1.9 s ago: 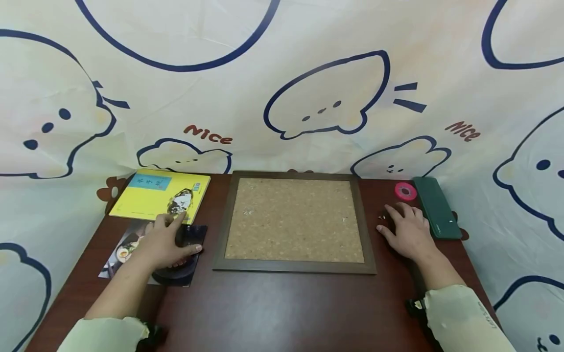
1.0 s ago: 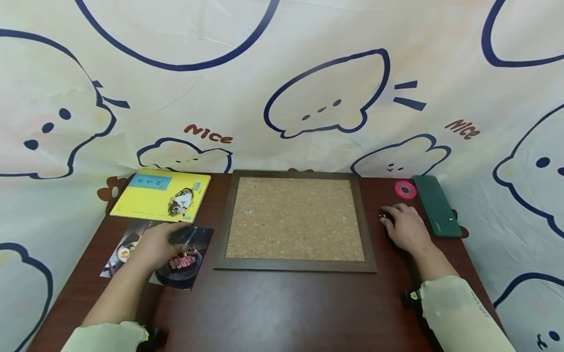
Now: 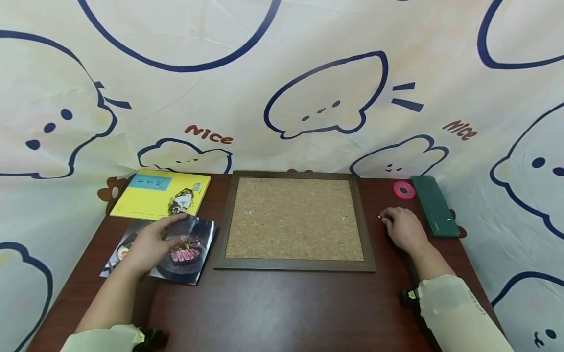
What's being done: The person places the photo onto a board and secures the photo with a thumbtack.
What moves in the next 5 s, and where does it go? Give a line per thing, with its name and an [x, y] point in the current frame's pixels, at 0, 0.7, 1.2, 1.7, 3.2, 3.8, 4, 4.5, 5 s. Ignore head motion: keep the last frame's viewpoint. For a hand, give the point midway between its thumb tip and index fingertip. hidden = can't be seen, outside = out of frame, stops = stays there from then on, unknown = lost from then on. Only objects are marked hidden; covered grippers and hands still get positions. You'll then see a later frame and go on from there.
steak photo: [185, 251] [199, 242] [215, 239] [226, 236] [260, 224] [264, 222] stops
small metal thumbtack: [383, 215] [375, 218] [361, 218] [344, 222] [306, 217] [293, 211] [289, 209] [277, 201] [272, 198]
left hand: [181, 226] [194, 220] [207, 218] [218, 216] [250, 208] [255, 206] stops
right hand: [377, 218] [371, 217] [356, 218] [340, 221] [300, 217] [287, 211] [283, 208] [272, 203] [266, 198]

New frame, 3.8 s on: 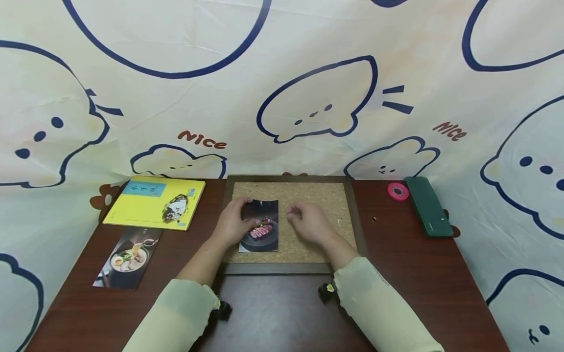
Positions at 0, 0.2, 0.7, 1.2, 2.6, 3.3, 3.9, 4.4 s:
small metal thumbtack: [288, 214] [284, 212] [272, 205] [266, 202] [261, 201] stops
right hand: [282, 214] [278, 212] [267, 206] [261, 202] [258, 200] [257, 202] [257, 203] [262, 202]

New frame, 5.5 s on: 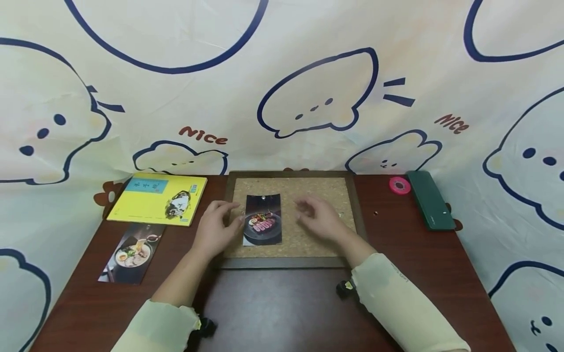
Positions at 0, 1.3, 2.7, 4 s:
left hand: [236, 212] [209, 229] [157, 235] [120, 248]
right hand: [290, 208] [338, 224] [368, 215] [369, 214]

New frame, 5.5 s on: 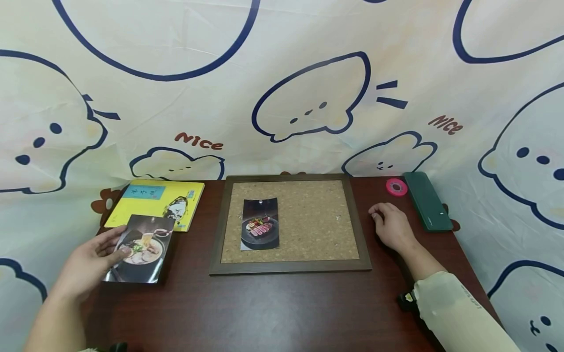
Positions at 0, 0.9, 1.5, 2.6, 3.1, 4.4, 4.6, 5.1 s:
ramen bowl photo: [141, 249] [182, 236] [201, 228] [239, 223] [258, 220] [291, 219] [295, 220] [305, 219]
small metal thumbtack: [371, 214] [363, 210] [356, 211] [342, 213] [337, 209] [320, 204] [317, 202] [311, 200]
left hand: [124, 236] [166, 223] [185, 216] [223, 212] [240, 211] [278, 212] [282, 212] [290, 214]
right hand: [368, 213] [359, 209] [353, 210] [337, 213] [331, 209] [315, 203] [312, 201] [306, 200]

